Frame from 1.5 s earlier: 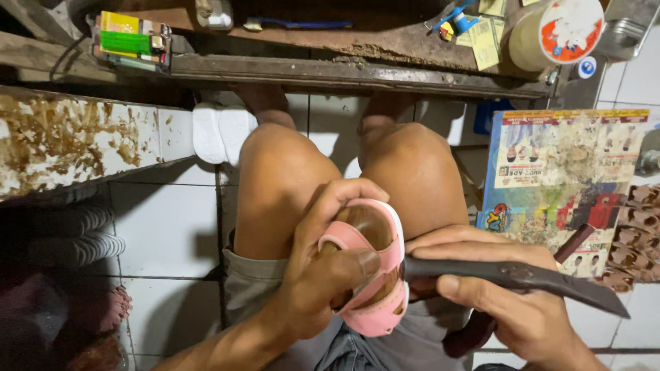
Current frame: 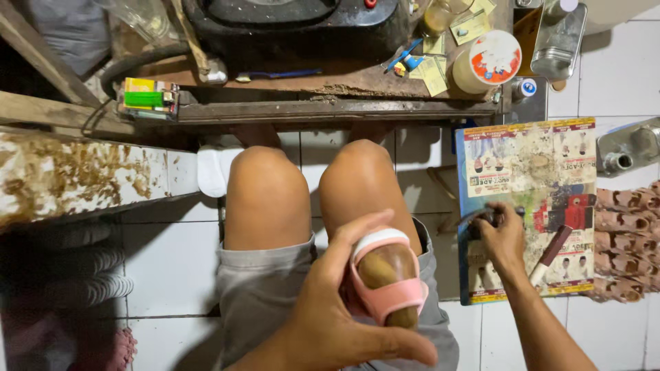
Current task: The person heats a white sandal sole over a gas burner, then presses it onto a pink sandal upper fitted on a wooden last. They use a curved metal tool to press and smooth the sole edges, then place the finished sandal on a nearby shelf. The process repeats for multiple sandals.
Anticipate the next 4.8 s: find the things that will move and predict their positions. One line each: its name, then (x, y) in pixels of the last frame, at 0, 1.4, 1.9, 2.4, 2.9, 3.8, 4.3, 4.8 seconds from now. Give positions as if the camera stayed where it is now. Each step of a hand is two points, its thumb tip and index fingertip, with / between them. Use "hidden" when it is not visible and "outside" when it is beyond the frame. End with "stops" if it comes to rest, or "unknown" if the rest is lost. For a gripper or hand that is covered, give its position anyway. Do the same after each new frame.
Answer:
pink sandal with white sole on a last: (388, 278) (408, 329) (417, 331) (418, 319) (440, 300) (428, 216) (458, 227) (421, 232)
left hand: (429, 360)/(390, 225) outside/(433, 287) outside/(413, 234) (390, 278)/(413, 239) (352, 243)/(376, 193) (428, 218)/(433, 190) (472, 266)/(472, 222) (438, 252)/(416, 165)
right hand: (476, 215)/(488, 199) outside/(412, 252) outside/(410, 254) outside/(421, 244) (395, 319)/(470, 283) (426, 226)/(438, 173) (458, 242)/(454, 194) (406, 263)/(461, 226)

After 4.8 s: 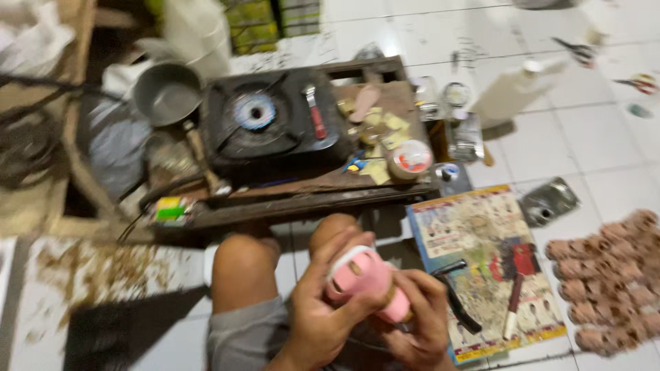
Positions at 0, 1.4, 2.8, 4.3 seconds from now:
pink sandal with white sole on a last: (367, 283) (451, 227) (326, 218) (327, 334)
left hand: (369, 290)/(351, 237) (387, 282)/(386, 265) (333, 237)/(321, 191) (334, 348)/(303, 292)
right hand: (370, 315)/(397, 277) (455, 227)/(467, 229) (371, 269)/(382, 218) outside/(348, 302)

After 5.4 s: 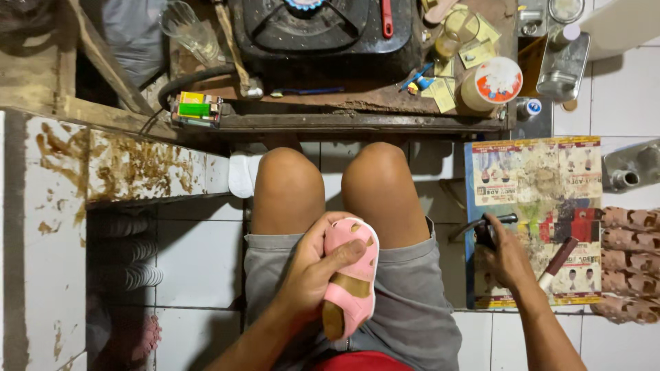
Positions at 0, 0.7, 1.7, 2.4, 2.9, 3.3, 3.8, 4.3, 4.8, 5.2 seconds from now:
pink sandal with white sole on a last: (350, 276) (361, 270) (374, 258) (377, 264) (371, 285) (391, 296) (375, 298) (214, 262) outside outside
curved dark metal tool: (483, 222) (465, 222) (479, 226) (447, 150) (504, 238) (512, 244) stops
left hand: (359, 244)/(359, 226) (378, 246)/(374, 232) (398, 276)/(386, 244) (396, 284)/(383, 251) (338, 303)/(350, 235) (375, 335)/(380, 256) (337, 332)/(352, 265) (235, 316)/(162, 249) outside outside
right hand: (475, 246)/(484, 209) (423, 233)/(403, 223) (431, 259)/(409, 248) (419, 187)/(400, 187) (495, 231)/(513, 219) (467, 239)/(471, 214) (403, 355)/(392, 259) (254, 303)/(267, 201) outside outside

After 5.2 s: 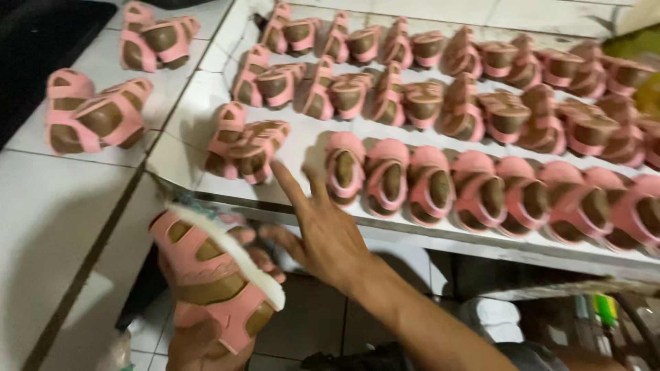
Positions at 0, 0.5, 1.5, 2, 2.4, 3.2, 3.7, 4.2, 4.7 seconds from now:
pink sandal with white sole on a last: (219, 280) (252, 197) hidden hidden hidden hidden hidden hidden hidden
pink sandal upper on a wooden last: (258, 149) (334, 264) outside outside outside outside outside outside outside
white sandal sole: hidden hidden (619, 368) (508, 333) (508, 332) outside outside outside outside
left hand: (212, 327)/(214, 232) (256, 223)/(223, 169) (590, 364)/(602, 360) outside/(513, 357) (520, 331)/(516, 341) outside outside outside outside
right hand: (270, 234)/(284, 164) (344, 306)/(358, 258) outside outside outside outside outside outside outside

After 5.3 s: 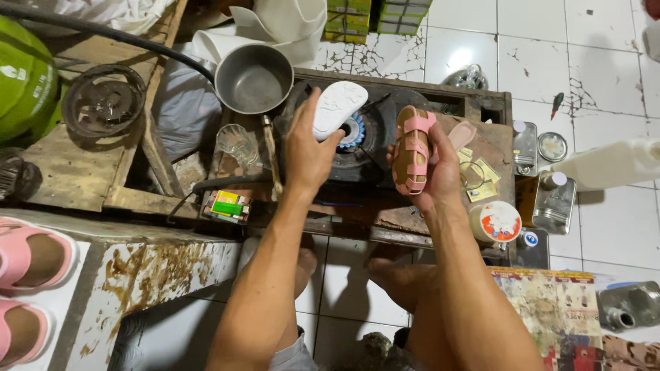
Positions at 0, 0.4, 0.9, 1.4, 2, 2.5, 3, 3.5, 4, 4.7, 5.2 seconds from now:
pink sandal upper on a wooden last: (412, 150) (414, 151) (316, 90) (319, 89) (321, 82) (381, 128) (405, 144) (395, 140) (303, 89) (324, 103) (412, 208)
white sandal sole: (337, 109) (297, 155) (327, 221) (309, 217) (315, 216) (323, 204) (301, 160) (337, 121) (311, 211) (308, 199) (313, 213)
left hand: (345, 128)/(317, 75) (289, 150)/(295, 136) (320, 210)/(330, 198) (293, 201)/(306, 187) (304, 202)/(310, 185) (318, 198)/(319, 176) (303, 162)/(302, 131) (349, 133)/(334, 102) (305, 204)/(320, 188) (280, 184)/(299, 167) (270, 193)/(309, 176)
right hand: (438, 124)/(410, 120) (434, 128)/(411, 121) (304, 88)/(318, 74) (308, 86)/(324, 83) (306, 74)/(320, 72) (375, 117)/(392, 119) (417, 114)/(394, 117) (405, 113)/(399, 119) (295, 93)/(303, 71) (306, 96)/(323, 92) (444, 183)/(392, 184)

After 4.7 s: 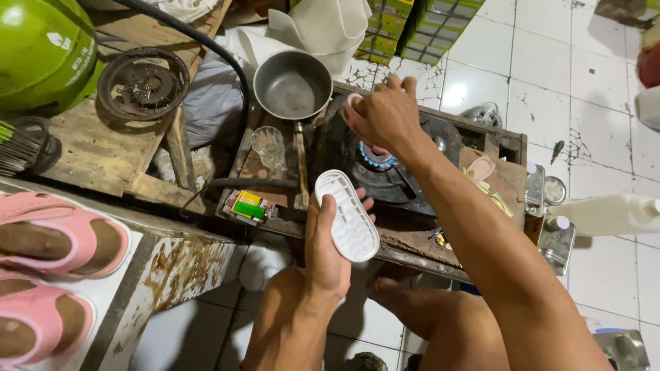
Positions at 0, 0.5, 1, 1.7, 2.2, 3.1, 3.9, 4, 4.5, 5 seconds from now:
pink sandal upper on a wooden last: (363, 122) (447, 237) (423, 358) (388, 367) outside outside outside outside outside outside
white sandal sole: (346, 215) (348, 230) (374, 344) (365, 344) outside outside outside outside outside outside
left hand: (326, 198)/(340, 181) (313, 204)/(349, 192) (346, 315)/(375, 274) (348, 347)/(376, 306) outside/(366, 362) outside outside outside outside outside
right hand: (347, 112)/(363, 111) (482, 218)/(429, 212) outside/(444, 326) outside/(416, 345) outside outside outside outside outside outside

